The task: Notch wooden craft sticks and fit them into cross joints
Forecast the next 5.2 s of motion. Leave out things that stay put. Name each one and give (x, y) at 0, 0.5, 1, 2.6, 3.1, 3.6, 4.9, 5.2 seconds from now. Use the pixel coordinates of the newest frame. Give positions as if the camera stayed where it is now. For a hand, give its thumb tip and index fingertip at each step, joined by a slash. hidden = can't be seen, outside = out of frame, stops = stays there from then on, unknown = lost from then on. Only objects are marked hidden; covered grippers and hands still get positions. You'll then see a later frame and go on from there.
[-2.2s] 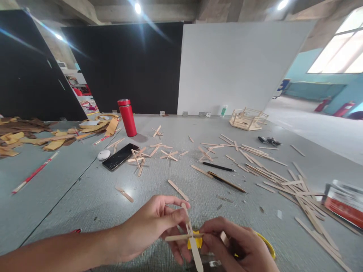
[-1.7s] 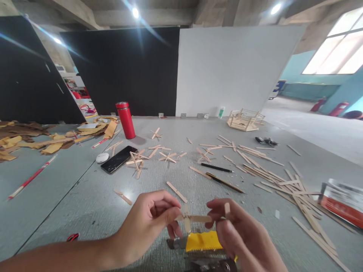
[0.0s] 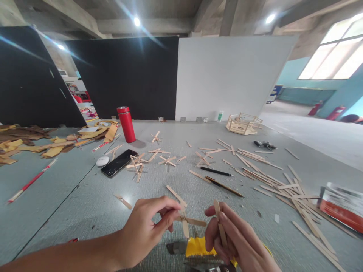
two-stick wooden cross joint: (185, 219) outside outside (186, 226) (194, 215) (191, 220) (187, 216) (188, 218)
single notched craft stick: (220, 223) (196, 228) (188, 229) hidden (220, 244) (220, 256) (213, 213) (213, 215)
left hand: (177, 210)/(181, 214) (189, 238)/(197, 223) (187, 223)/(185, 229) (195, 228)/(185, 262) (196, 240)/(179, 271) (195, 233)/(176, 261) (184, 214)/(182, 227) (184, 218)/(182, 229)
right hand: (221, 208)/(205, 216) (204, 233)/(189, 231) (198, 238)/(183, 237) unknown

